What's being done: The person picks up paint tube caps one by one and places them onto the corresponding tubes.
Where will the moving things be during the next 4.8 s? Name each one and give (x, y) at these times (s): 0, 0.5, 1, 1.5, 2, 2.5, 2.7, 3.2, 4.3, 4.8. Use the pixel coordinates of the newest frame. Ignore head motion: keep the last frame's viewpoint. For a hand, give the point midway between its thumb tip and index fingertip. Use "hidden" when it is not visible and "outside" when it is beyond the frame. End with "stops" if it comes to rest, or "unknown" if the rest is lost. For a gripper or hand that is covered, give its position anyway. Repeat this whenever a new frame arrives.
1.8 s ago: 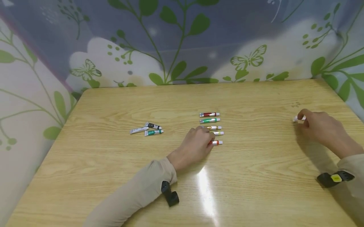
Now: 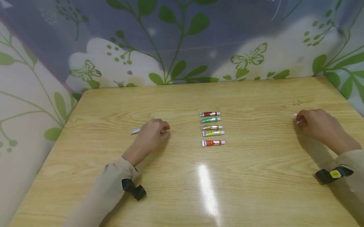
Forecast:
teal paint tube: hidden (155, 133) (152, 134) (156, 132) (169, 134) (188, 144) (196, 146) (212, 149) (219, 152) (220, 151)
small white cap: (298, 122) (293, 122) (288, 123) (282, 124) (264, 128) (255, 135) (247, 145) (236, 147) stops
left hand: (170, 131) (161, 132) (158, 133) (160, 133) (170, 134) (188, 144) (194, 146) (208, 149) (214, 151) (215, 150)
right hand: (293, 122) (294, 123) (290, 123) (276, 125) (258, 130) (248, 136) (242, 143) (233, 145) (233, 149) (233, 148)

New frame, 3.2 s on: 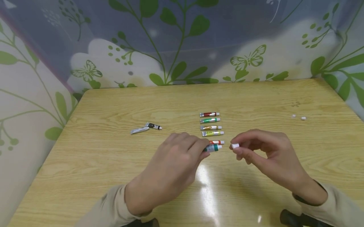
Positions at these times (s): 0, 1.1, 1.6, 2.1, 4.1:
teal paint tube: (212, 148) (218, 150) (219, 149) (219, 150) hidden
left hand: (207, 148) (213, 150) stops

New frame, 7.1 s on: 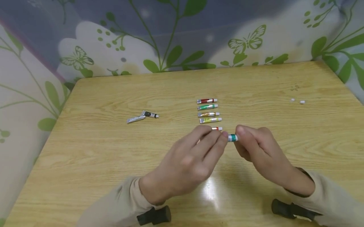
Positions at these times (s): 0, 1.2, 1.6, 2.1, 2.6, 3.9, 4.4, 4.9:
teal paint tube: (230, 138) (226, 137) (218, 139) (214, 134) (212, 137) (218, 133) (218, 134) (214, 135)
small white cap: hidden hidden (226, 138) (220, 133) (218, 136) (224, 131) stops
left hand: (222, 135) (222, 135) (215, 137) (211, 133) (211, 136) (217, 133) (216, 132) (214, 133)
right hand: (239, 140) (234, 137) (253, 128) (265, 126) (270, 120) (286, 112) (293, 108) (297, 104)

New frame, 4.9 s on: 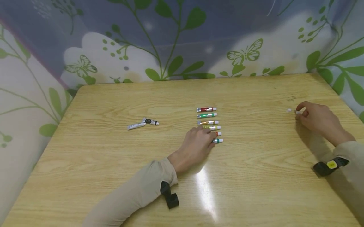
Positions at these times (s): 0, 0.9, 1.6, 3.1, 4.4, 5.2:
white paint tube: (136, 126) (136, 126) (136, 122) (145, 117) (192, 107) (205, 118)
small white cap: (298, 112) hidden hidden hidden (255, 106) (243, 114)
left hand: (213, 140) (209, 134) (145, 119) (148, 117) (191, 108) (204, 120)
right hand: (294, 113) (294, 116) (295, 115) (281, 115) (251, 108) (241, 115)

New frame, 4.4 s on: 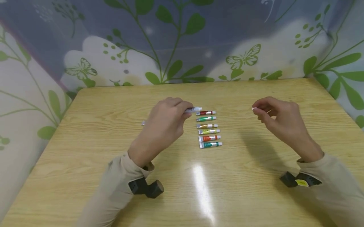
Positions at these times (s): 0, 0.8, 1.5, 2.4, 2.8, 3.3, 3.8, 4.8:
white paint tube: (192, 110) (205, 121) (213, 127) (220, 134) (220, 134) (220, 135) stops
small white cap: (254, 109) (243, 117) (237, 125) (232, 132) (232, 132) (232, 133) (231, 134) (230, 136)
left hand: (191, 111) (204, 123) (210, 129) (216, 135) (216, 136) (215, 136) (216, 137) (218, 139)
right hand: (250, 111) (240, 118) (235, 126) (231, 132) stops

